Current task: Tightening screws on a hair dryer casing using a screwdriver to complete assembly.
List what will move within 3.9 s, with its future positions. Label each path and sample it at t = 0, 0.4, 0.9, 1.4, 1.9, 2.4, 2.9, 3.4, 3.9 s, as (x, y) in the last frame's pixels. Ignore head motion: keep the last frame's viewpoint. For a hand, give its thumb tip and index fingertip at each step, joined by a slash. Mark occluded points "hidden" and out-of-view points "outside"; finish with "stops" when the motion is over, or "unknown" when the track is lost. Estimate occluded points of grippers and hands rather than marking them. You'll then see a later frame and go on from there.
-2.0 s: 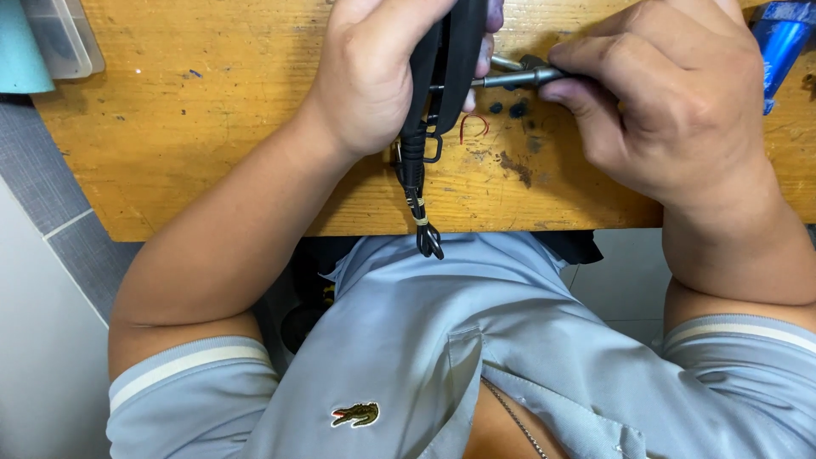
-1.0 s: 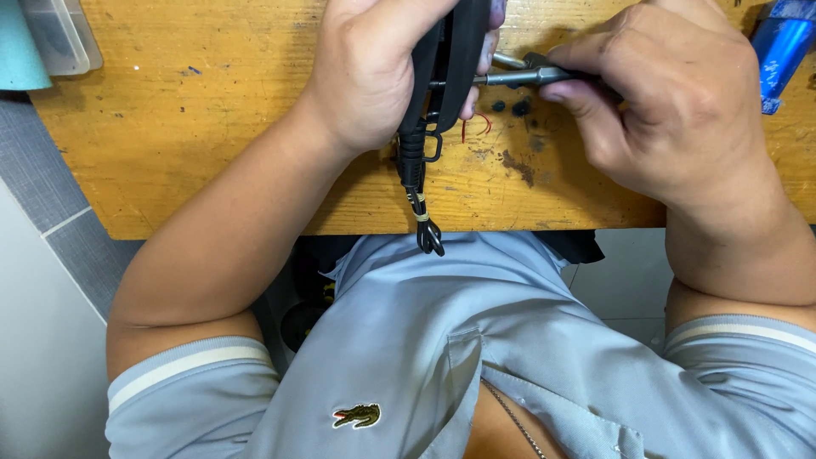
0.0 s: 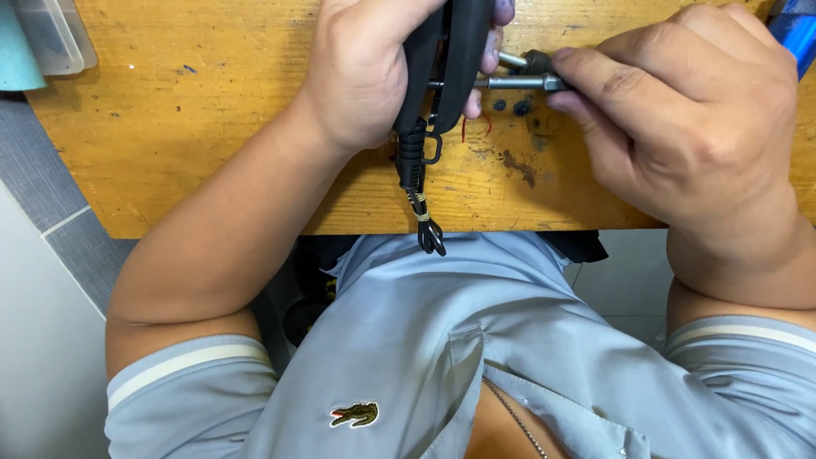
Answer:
black hair dryer: (446, 51) (445, 56) (438, 57) (432, 61) (440, 64) (439, 60) (453, 64) (460, 64) (462, 65)
slim gray precision screwdriver: (548, 83) (559, 90) (556, 85) (545, 88) (547, 82) (541, 77) (553, 70) (557, 65) (560, 64)
left hand: outside/(501, 17) outside/(509, 9) outside/(495, 19) outside outside/(490, 12) outside/(485, 14) outside/(493, 30) (487, 3)/(494, 38) outside/(446, 46)
right hand: (552, 76)/(560, 58) (567, 85)/(568, 55) (574, 84)/(575, 44) (611, 69)/(575, 69) (610, 47)/(594, 73) (591, 52)/(586, 74) (557, 55)/(606, 64) (554, 65)/(588, 48) (556, 61)/(576, 34)

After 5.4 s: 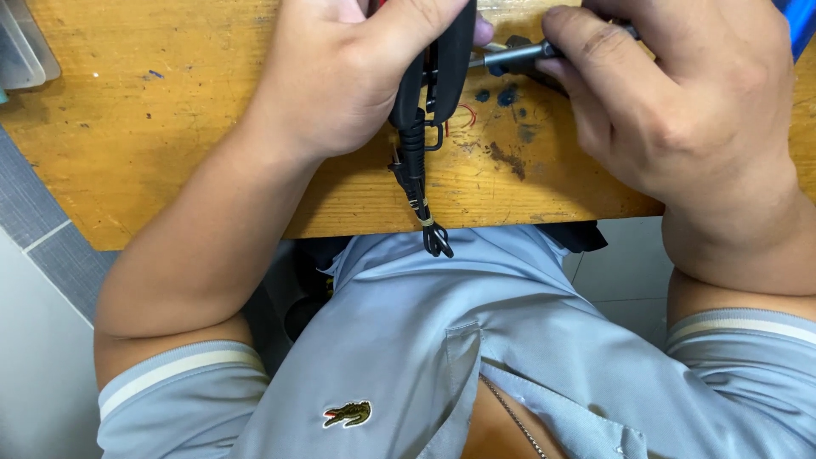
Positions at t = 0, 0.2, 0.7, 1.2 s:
black hair dryer: (441, 51) (445, 54) outside outside
left hand: outside/(475, 17) outside/(481, 22) outside outside
right hand: (544, 37)/(564, 18) (573, 3)/(588, 53) (536, 45)/(565, 17) (549, 37)/(578, 12)

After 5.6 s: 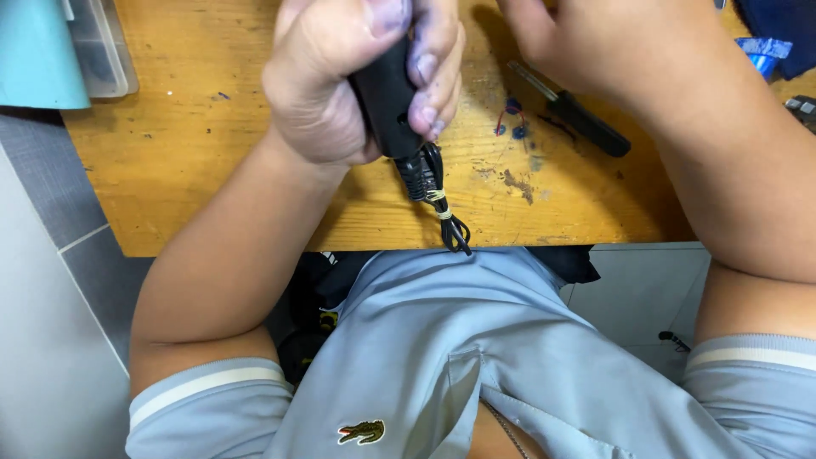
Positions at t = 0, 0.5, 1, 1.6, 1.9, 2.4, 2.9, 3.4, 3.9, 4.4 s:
black hair dryer: (386, 83) (393, 87) (431, 98) (454, 108) (458, 113) (463, 109) outside outside outside (416, 15)
slim gray precision screwdriver: hidden hidden hidden hidden hidden hidden outside outside outside (691, 19)
small silver screw: hidden hidden hidden (492, 123) (499, 125) (504, 121) (511, 93) (489, 116) (484, 111) (485, 110)
left hand: (397, 15)/(414, 59) (421, 38)/(427, 71) (482, 53)/(477, 52) (489, 45)/(482, 77) (485, 50)/(480, 80) (488, 35)/(485, 67) outside outside outside outside

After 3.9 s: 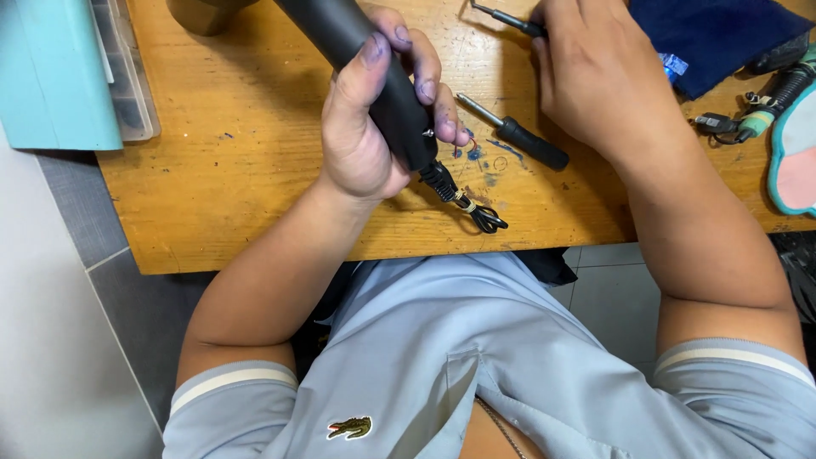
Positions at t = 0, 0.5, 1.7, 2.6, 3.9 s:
black hair dryer: (344, 38) (371, 69) (402, 84) (403, 69) (418, 77)
slim gray precision screwdriver: (523, 26) (569, 63) (510, 127) (528, 126) (497, 137)
left hand: (381, 45)/(404, 46) (377, 42)/(405, 46) (422, 50)/(428, 78) (444, 51)/(434, 71) (460, 60)/(448, 77)
right hand: (547, 42)/(548, 23) (591, 82)/(561, 37) (533, 115)/(549, 110) (524, 131)/(543, 101) (519, 123)/(537, 124)

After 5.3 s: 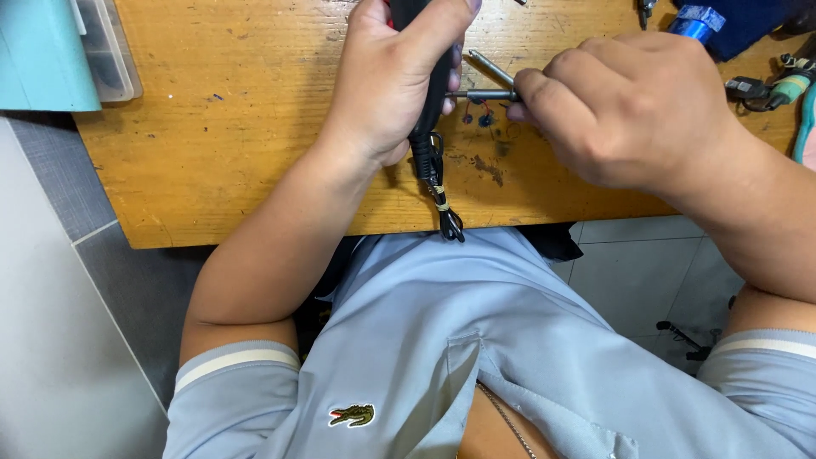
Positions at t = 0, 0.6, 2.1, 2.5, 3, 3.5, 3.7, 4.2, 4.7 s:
black hair dryer: (428, 45) (436, 67) (397, 15) (415, 25) (432, 43) (434, 27) (438, 28) (441, 28) (427, 7)
slim gray precision screwdriver: (506, 94) (523, 88) (564, 94) (597, 107) (607, 92) (590, 116) (581, 105) (585, 98) (566, 87)
small silver screw: hidden hidden (425, 79) (445, 98) hidden hidden hidden hidden hidden
left hand: outside/(450, 29) (463, 3)/(463, 20) outside outside outside (464, 0)/outside (467, 0)/outside (473, 5)/outside outside
right hand: (521, 85)/(543, 88) (557, 67)/(541, 68) (613, 121)/(592, 85) (617, 103)/(628, 93) (614, 91)/(701, 54) (621, 111)/(666, 132) (611, 114)/(617, 94) (597, 103)/(617, 75) (577, 91)/(601, 72)

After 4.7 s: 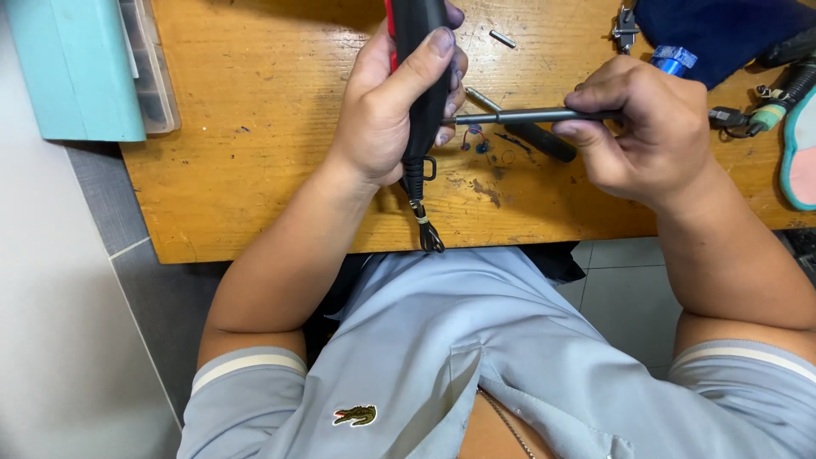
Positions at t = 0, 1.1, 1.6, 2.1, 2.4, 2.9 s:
black hair dryer: (421, 51) outside outside outside (438, 12) (437, 19)
slim gray precision screwdriver: (548, 115) (535, 101) (525, 118) (518, 124) (513, 131) (519, 117)
left hand: (444, 38)/(454, 22) (444, 29)/(452, 9) (444, 34)/(449, 15) (468, 71)/(468, 44) (472, 83)/(473, 53) (468, 54)/(470, 26)
right hand: (557, 118)/(578, 101) (549, 95)/(556, 103) (535, 128)/(546, 113) (540, 119)/(537, 147) (534, 119)/(525, 137) (541, 107)/(545, 125)

